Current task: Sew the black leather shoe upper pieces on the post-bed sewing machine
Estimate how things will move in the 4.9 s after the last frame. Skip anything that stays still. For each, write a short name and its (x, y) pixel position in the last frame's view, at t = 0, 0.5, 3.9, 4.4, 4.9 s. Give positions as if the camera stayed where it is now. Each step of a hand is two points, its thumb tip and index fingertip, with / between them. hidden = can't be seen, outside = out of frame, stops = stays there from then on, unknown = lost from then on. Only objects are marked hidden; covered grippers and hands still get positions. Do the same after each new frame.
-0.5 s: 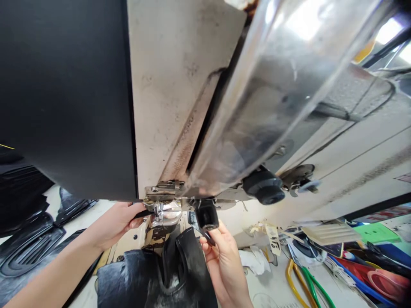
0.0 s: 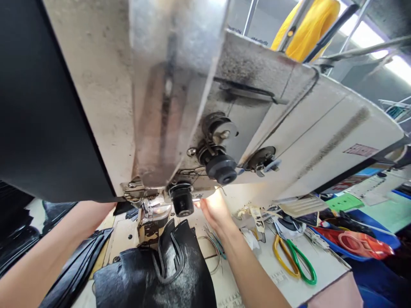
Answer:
black leather shoe upper: (157, 287) (157, 287) (149, 245) (153, 237) (134, 232)
right hand: (194, 180)/(192, 182) (184, 237)/(191, 228) (196, 239)/(198, 251) unknown

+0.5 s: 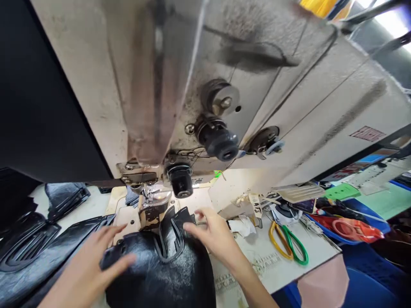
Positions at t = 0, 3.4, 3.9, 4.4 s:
black leather shoe upper: (164, 275) (150, 227) (153, 219) (135, 215)
right hand: (184, 222)/(190, 214) (195, 222)/(197, 233) unknown

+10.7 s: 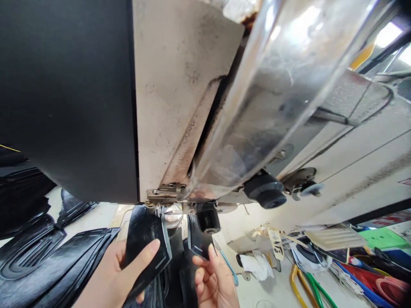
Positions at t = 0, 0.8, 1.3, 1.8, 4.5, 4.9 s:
black leather shoe upper: (145, 238) (140, 213) (135, 215) hidden hidden hidden
black leather shoe upper: hidden (150, 290) (150, 290) (150, 290) (156, 255) (157, 258)
left hand: (162, 236)/(136, 272) (158, 210)/(141, 227) (153, 200)/(145, 210) unknown
right hand: (210, 245)/(200, 252) (207, 229)/(206, 232) (206, 217)/(205, 217) (190, 211)/(194, 209) (172, 259)/(167, 265) (209, 249)/(205, 258)

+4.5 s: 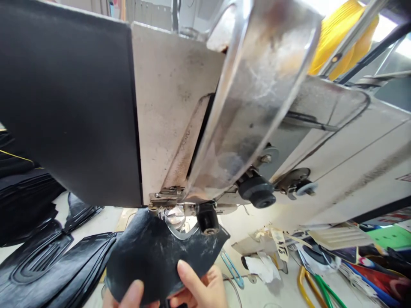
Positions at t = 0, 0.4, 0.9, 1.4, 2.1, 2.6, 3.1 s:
black leather shoe upper: (161, 257) (162, 260) (165, 253) (148, 240) (146, 218) (139, 218) hidden
right hand: (176, 261)/(172, 267) (212, 250)/(208, 260) unknown

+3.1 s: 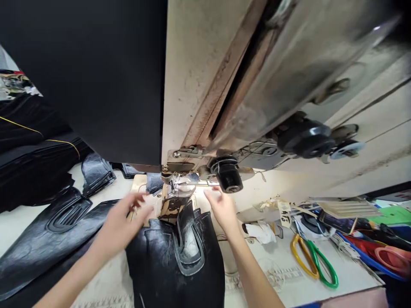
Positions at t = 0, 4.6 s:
black leather shoe upper: (175, 275) (166, 201)
left hand: (154, 205)/(153, 194) (179, 204)/(159, 229)
right hand: (205, 188)/(208, 185) (223, 212)/(211, 216)

